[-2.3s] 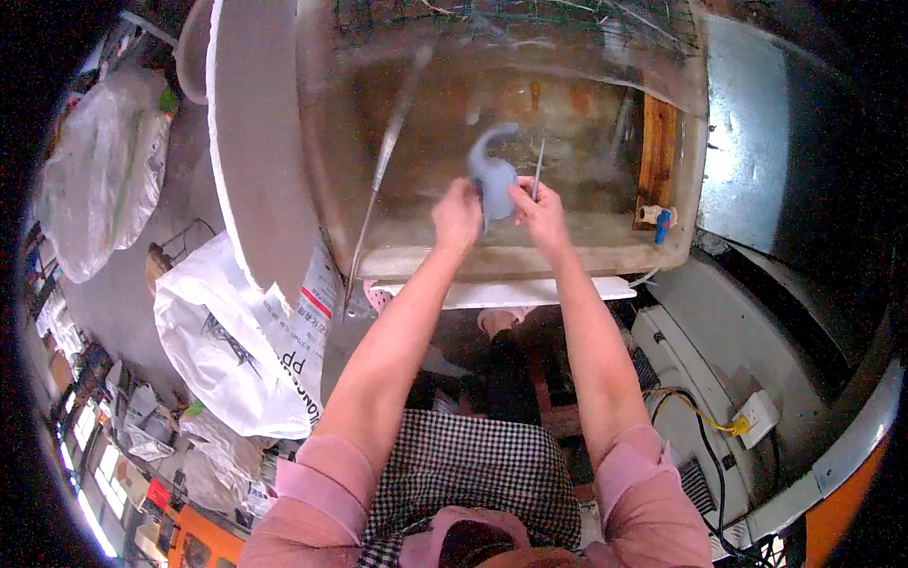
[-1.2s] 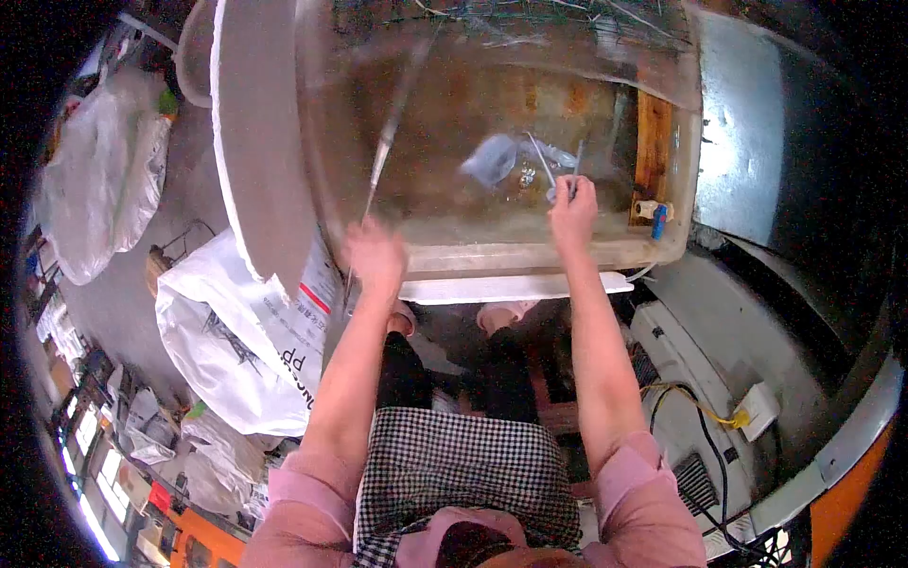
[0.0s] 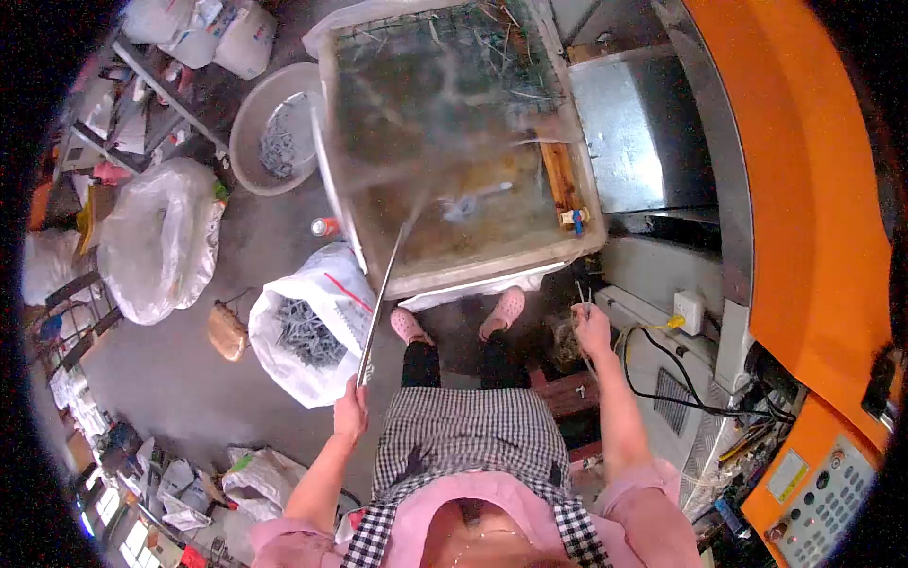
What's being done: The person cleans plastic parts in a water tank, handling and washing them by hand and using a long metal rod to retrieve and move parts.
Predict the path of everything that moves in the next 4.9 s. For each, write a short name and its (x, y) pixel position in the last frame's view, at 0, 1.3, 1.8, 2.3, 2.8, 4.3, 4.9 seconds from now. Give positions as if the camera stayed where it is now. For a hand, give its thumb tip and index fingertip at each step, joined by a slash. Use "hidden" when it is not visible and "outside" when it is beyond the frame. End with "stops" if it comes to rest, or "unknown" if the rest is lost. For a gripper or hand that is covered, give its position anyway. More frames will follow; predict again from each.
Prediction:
long metal rod: (389, 273) (444, 204) (436, 209) (415, 199) (390, 220) (419, 201) (434, 212)
thin gray plastic sprue sticks: (585, 302) (572, 316) (538, 310) (530, 299) (525, 304) (543, 308) (553, 319)
left hand: (363, 388)/(357, 379) (440, 270)/(434, 268) (437, 268)/(431, 266) (427, 257)/(422, 255) (403, 297)/(397, 296) (420, 260)/(414, 258) (430, 284)/(422, 279)
right hand: (579, 310)/(578, 309) (571, 320)/(573, 322) (545, 319)/(541, 312) (536, 303)/(532, 301) (537, 312)/(529, 305) (549, 315)/(544, 309) (559, 324)/(554, 321)

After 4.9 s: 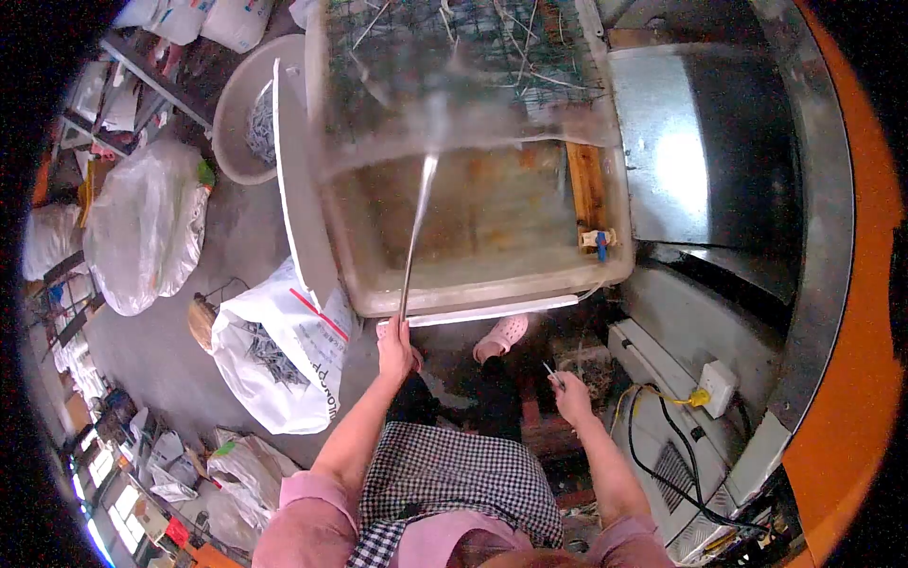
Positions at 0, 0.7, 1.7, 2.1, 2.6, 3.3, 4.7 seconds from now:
long metal rod: (418, 227) (425, 204) (489, 269) (477, 267) (448, 229) (482, 211) (455, 239)
thin gray plastic sprue sticks: (553, 376) (561, 376) (580, 384) (569, 381) (560, 368) (566, 360) (557, 363)
left hand: (406, 319)/(399, 310) (412, 299)/(409, 293) (403, 403)/(399, 388) (418, 384)/(416, 370) (414, 313)/(409, 307) (439, 286)/(435, 276) (421, 318)/(414, 307)
right hand: (560, 384)/(555, 378) (563, 382)/(561, 378) (581, 389)/(580, 388) (571, 388)/(570, 385) (563, 376)/(560, 372) (568, 368)/(565, 365) (561, 372)/(558, 366)

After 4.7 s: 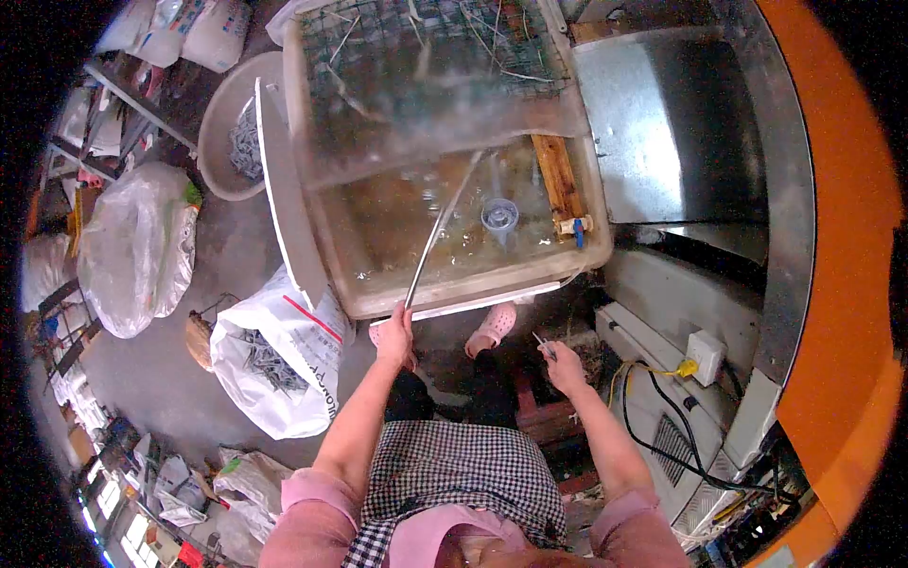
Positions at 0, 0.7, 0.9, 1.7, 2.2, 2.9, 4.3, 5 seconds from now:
long metal rod: (436, 234) (410, 214) (427, 233) (400, 257) (387, 200) (325, 301) (357, 235) (378, 252)
thin gray plastic sprue sticks: (543, 345) (534, 350) (539, 352) (538, 355) (531, 347) (507, 338) (508, 337) (520, 343)
left hand: (409, 312)/(402, 302) (388, 299)/(383, 291) (403, 314)/(397, 308) (380, 366)/(375, 355) (385, 279)/(379, 272) (344, 403)/(337, 395) (357, 333)/(351, 325) (369, 358)/(364, 347)
right hand: (549, 353)/(545, 348) (538, 357)/(535, 353) (545, 360)/(541, 357) (541, 362)/(539, 359) (536, 357)/(531, 351) (514, 345)/(510, 342) (512, 345)/(513, 341) (530, 356)/(526, 353)

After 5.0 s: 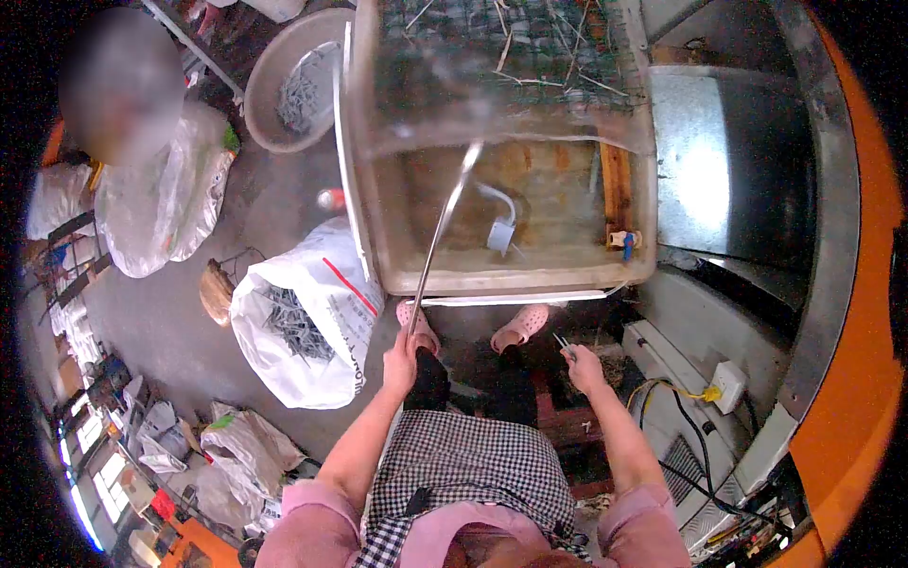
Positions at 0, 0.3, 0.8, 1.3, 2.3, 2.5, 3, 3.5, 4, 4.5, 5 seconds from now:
long metal rod: (441, 230) (461, 200) (423, 224) (405, 227) (414, 218) stops
gray-blue plastic cup part with curved handle: (501, 233) (501, 233) (501, 233) (485, 228) (490, 224) (494, 220) (499, 217) (506, 215) (499, 217) (486, 170) (486, 170)
thin gray plastic sprue sticks: (565, 345) (568, 336) (552, 304) (510, 210) (520, 223) (520, 225) hidden hidden hidden hidden (367, 332)
left hand: (414, 338)/(409, 325) (438, 270)/(433, 264) (408, 310)/(401, 312) (407, 314)/(398, 313) (481, 248)/(472, 225) (491, 261)/(489, 237) (495, 253)/(495, 230) (497, 246)/(499, 236) (486, 224)/(486, 222) (467, 238)/(465, 231) (387, 315)/(390, 315)
right hand: (572, 360)/(569, 356) (572, 346)/(569, 342) (550, 307)/(550, 303) (496, 220)/(513, 217) (501, 229)/(505, 245) (500, 232)/(509, 245) (496, 229)/(508, 235) (499, 226)/(517, 233) (497, 229)/(516, 226) (489, 225)/(491, 216) (404, 346)/(398, 301)

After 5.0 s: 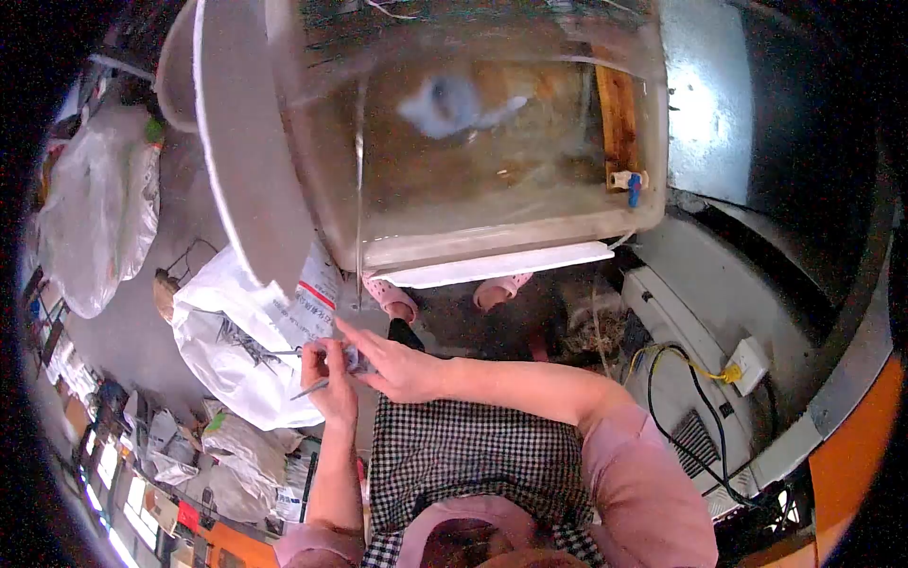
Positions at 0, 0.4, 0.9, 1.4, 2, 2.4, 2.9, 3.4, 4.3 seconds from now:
long metal rod: (359, 177) (359, 177) (359, 177) (359, 177) (359, 177) (359, 177) (381, 200) (491, 201) (493, 110)
gray-blue plastic cup part with curved handle: (445, 106) (445, 106) (445, 106) (445, 106) (406, 81) hidden hidden hidden hidden
thin gray plastic sprue sticks: (315, 372) (350, 398) hidden hidden hidden hidden hidden hidden hidden
left hand: (336, 343)/(340, 340) (385, 382)/(384, 381) (228, 395)/(217, 388) (247, 394)/(229, 389) (281, 408)/(272, 398) (289, 408)/(283, 399) (268, 444)/(263, 439) (266, 481)/(258, 479) (321, 468)/(317, 461)
right hand: (367, 378)/(347, 320) (401, 402)/(380, 344) (585, 143)/(584, 125) (553, 141)/(561, 122) (443, 75)/(457, 77) (394, 175)/(408, 157) (379, 213)/(383, 216) (564, 307)/(569, 292) (538, 193)/(540, 187)

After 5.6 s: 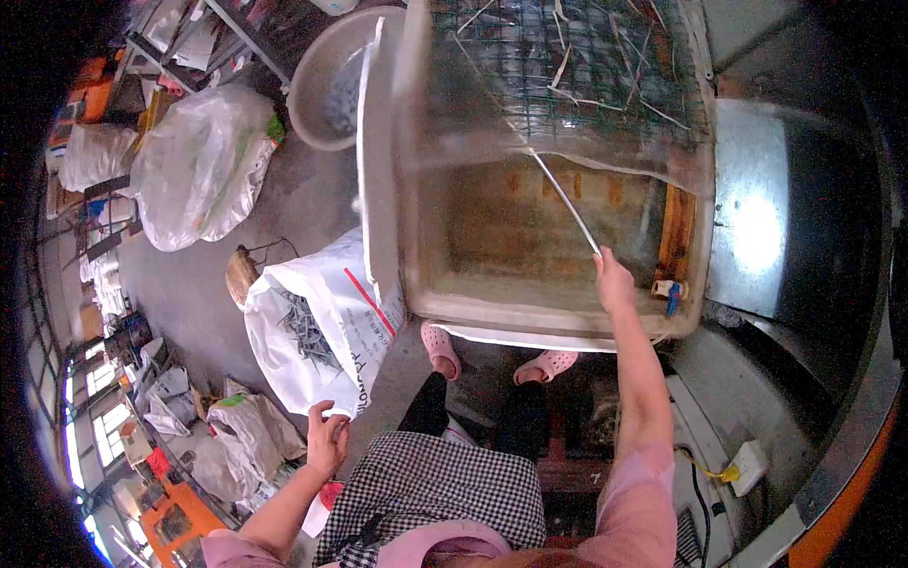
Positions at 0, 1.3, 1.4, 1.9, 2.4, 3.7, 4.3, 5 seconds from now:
long metal rod: (563, 199) (560, 185) (571, 192) (581, 201) (620, 251) (624, 253) (654, 221) (658, 221)
left hand: (345, 430)/(345, 421) (349, 427)/(348, 420) (349, 428)/(348, 421) (349, 430)/(348, 424) (345, 440)/(344, 432) (339, 442)/(337, 436) (353, 442)/(353, 437) (362, 442)/(363, 436)
right hand: (598, 255)/(604, 252) (580, 250)/(585, 239) (595, 263)/(601, 251) (603, 273)/(605, 263) (637, 355)/(643, 343) (618, 358)/(620, 349) (638, 305)/(637, 302) (641, 310)/(642, 304)

